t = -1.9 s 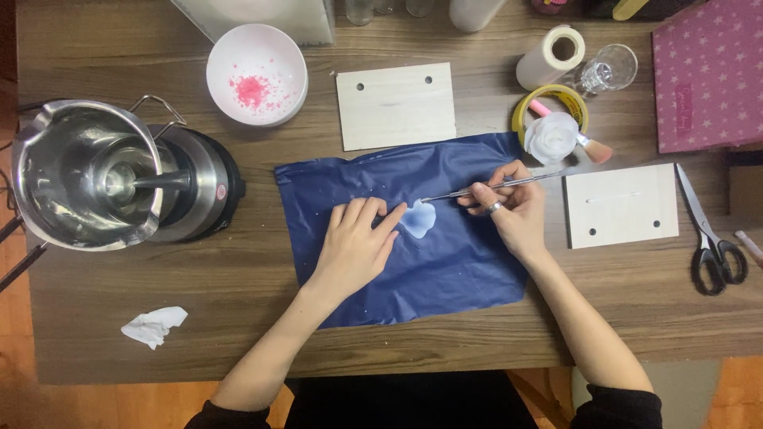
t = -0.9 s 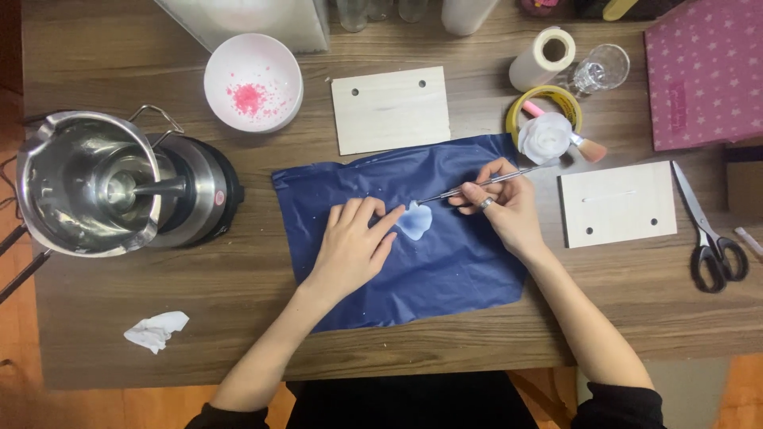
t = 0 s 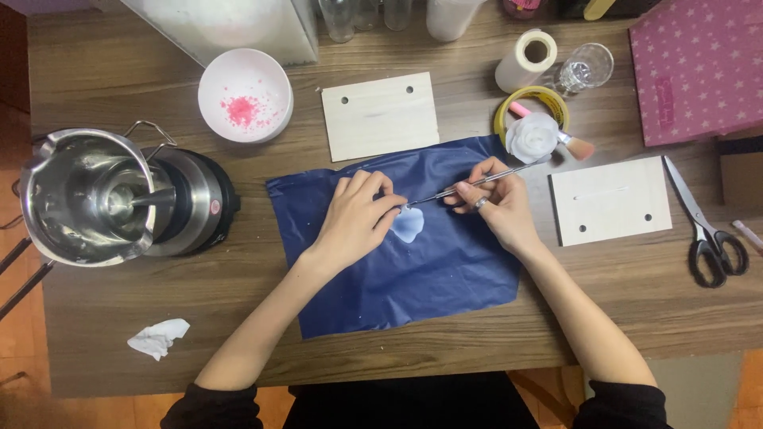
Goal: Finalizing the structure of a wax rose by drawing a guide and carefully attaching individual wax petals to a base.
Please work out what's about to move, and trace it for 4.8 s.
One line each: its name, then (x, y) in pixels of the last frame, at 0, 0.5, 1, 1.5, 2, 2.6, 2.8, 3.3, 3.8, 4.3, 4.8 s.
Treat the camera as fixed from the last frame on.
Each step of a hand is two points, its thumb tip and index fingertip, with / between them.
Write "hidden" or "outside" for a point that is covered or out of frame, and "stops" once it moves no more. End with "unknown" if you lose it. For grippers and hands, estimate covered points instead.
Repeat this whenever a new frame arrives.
thin metal sculpting spatula: (479, 181) (486, 178) (484, 179) (444, 160) (418, 117) (403, 139) (403, 137) (401, 140) (401, 140) (394, 142) (390, 142)
left hand: (395, 211)/(399, 209) (397, 210)/(398, 211) (399, 210)/(397, 211) (380, 221)/(379, 211) (380, 239)/(382, 222) (392, 254)/(383, 217) (392, 255)/(384, 216) (393, 255)/(387, 216) (387, 244)/(385, 217) (383, 242)/(382, 219) (379, 241)/(380, 222)
right hand: (458, 186)/(467, 184) (465, 180)/(473, 180) (464, 180)/(471, 178) (443, 149)/(440, 158) (408, 125)/(408, 130) (394, 143)/(401, 141) (395, 144)/(403, 140) (391, 150)/(420, 141) (390, 149)/(409, 149) (380, 151)/(392, 148) (376, 153)/(387, 151)

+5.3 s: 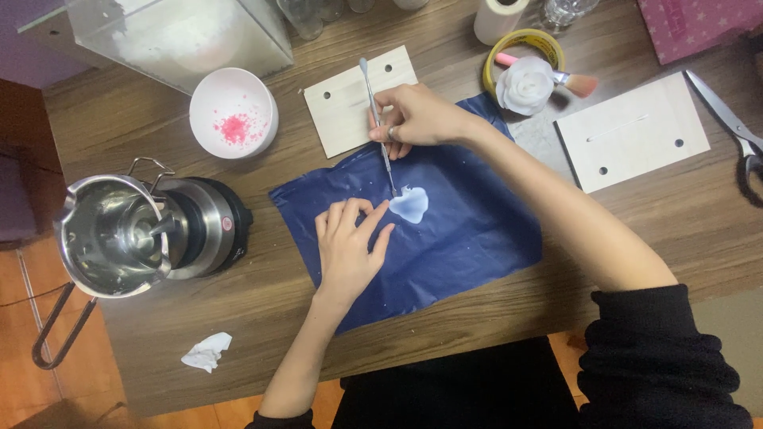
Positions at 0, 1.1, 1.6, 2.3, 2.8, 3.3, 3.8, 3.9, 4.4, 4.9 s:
thin metal sculpting spatula: (378, 126) (383, 121) (386, 123) (380, 128) (377, 130) (376, 129) (411, 118) (470, 117) (484, 276) (491, 244)
left hand: (389, 226)/(388, 210) (390, 223)/(388, 205) (390, 223)/(390, 205) (391, 223)/(391, 205) (391, 226)/(391, 212) (391, 226)/(392, 212) (391, 225)/(392, 197) (391, 224)/(392, 198) (389, 217)/(391, 205) (392, 213)/(397, 197)
right hand: (366, 140)/(376, 136) (373, 135)/(384, 129) (376, 135)/(388, 130) (367, 139)/(386, 133) (365, 143)/(376, 140) (364, 143)/(374, 140) (408, 99)/(423, 94) (443, 111)/(470, 118) (450, 272)/(448, 257) (450, 232)/(463, 222)

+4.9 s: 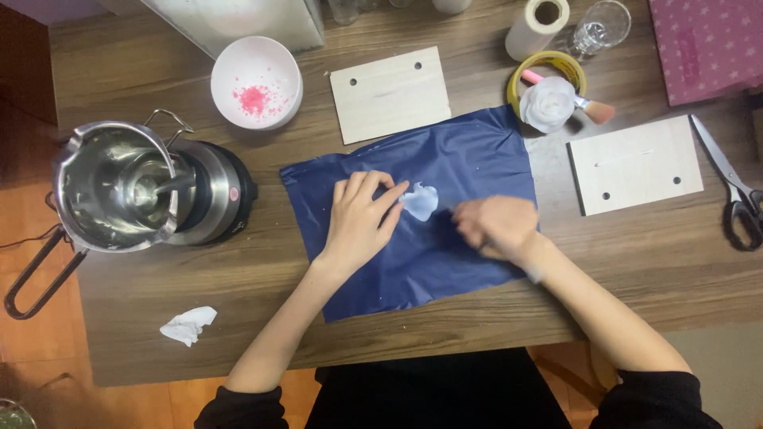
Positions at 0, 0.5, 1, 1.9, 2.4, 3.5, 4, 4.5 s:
thin metal sculpting spatula: (495, 247) (508, 201) (509, 195) (509, 196) (493, 224) (526, 165) (524, 164) (508, 256)
small white wax scrap: (417, 186) (417, 186) (421, 183) (419, 184) (419, 184) (109, 178) hidden hidden
left hand: (399, 205)/(406, 189) (409, 194)/(417, 178) (415, 186)/(417, 186) (418, 187)/(416, 184) (415, 186)/(413, 187) (99, 175)/(97, 175) (65, 179)/(79, 166) (385, 224)/(385, 216)
right hand: (457, 230)/(469, 222) (487, 189)/(476, 191) (494, 184)/(482, 189) (491, 182)/(479, 191) (466, 210)/(459, 213) (518, 153)/(508, 161) (516, 152)/(507, 160) (474, 240)/(469, 230)

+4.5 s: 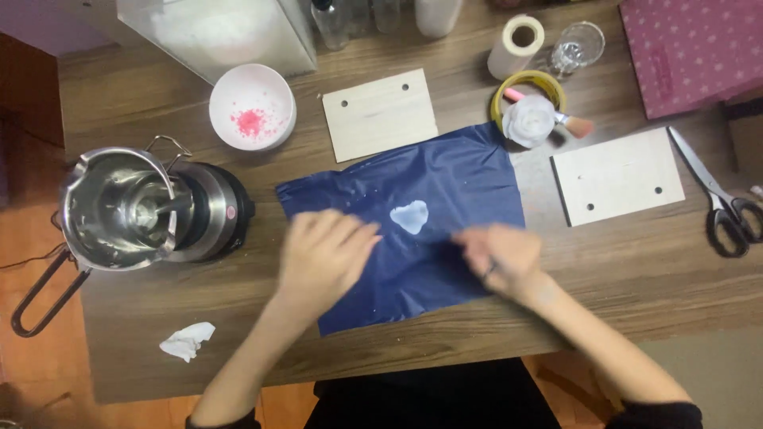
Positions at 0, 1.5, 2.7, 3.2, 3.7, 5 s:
thin metal sculpting spatula: (498, 267) (428, 124) (378, 143) (381, 145) (391, 139) (426, 145)
left hand: (376, 237)/(376, 230) (408, 236)/(397, 205) stops
right hand: (465, 251)/(460, 242) (419, 118)/(422, 141) (373, 148)/(384, 156) (377, 149)/(386, 152) (383, 143)/(397, 151) (419, 149)/(420, 156)

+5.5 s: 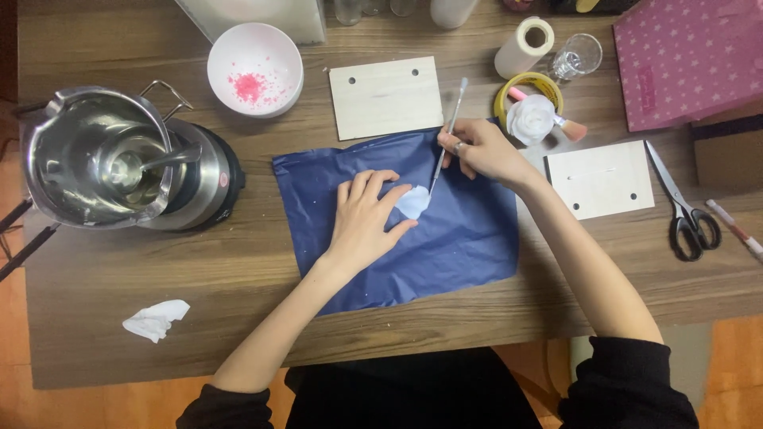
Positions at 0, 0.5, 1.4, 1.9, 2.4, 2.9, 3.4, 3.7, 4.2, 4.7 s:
thin metal sculpting spatula: (447, 141) (468, 150) (475, 165) (487, 197) (490, 211) (492, 216) (487, 214) stops
left hand: (412, 223)/(406, 190) (412, 222)/(407, 191) (408, 223)/(406, 186) (395, 217)/(406, 183) (398, 219)/(404, 182) (416, 226)/(401, 222) (415, 215)/(407, 218) (412, 227)/(395, 219) (409, 227)/(392, 226) (409, 215)/(402, 217)
right hand: (439, 138)/(436, 148) (461, 145)/(456, 155) (464, 164)/(460, 172) (483, 190)/(482, 196) (477, 205)/(479, 213) (479, 207)/(479, 216) (472, 206)/(473, 214) (477, 212)/(478, 220) (471, 212)/(472, 218) (468, 211)/(468, 218)

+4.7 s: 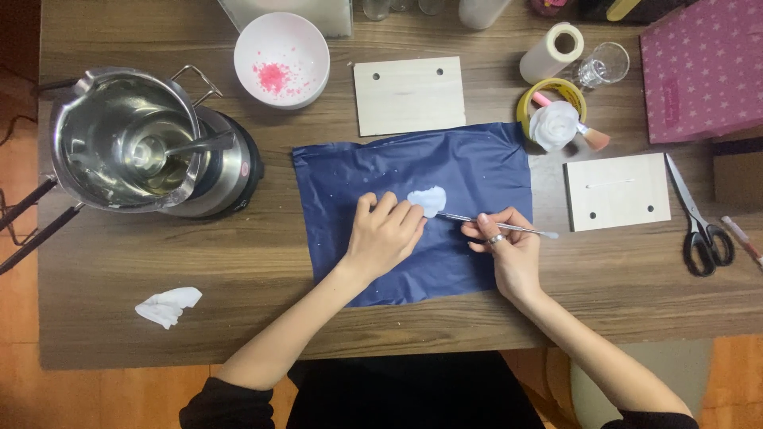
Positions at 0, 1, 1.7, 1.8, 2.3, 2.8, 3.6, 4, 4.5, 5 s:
thin metal sculpting spatula: (497, 224) (495, 248) (474, 252) (474, 252) (473, 253) (471, 251) stops
right hand: (481, 215)/(481, 222) (490, 256)/(489, 248) (476, 255)/(470, 253) (477, 256)/(471, 254) (477, 259)/(470, 258) (472, 251)/(465, 250) (469, 255)/(456, 248) (471, 255)/(453, 249) (471, 261)/(458, 252) (480, 260)/(459, 246)

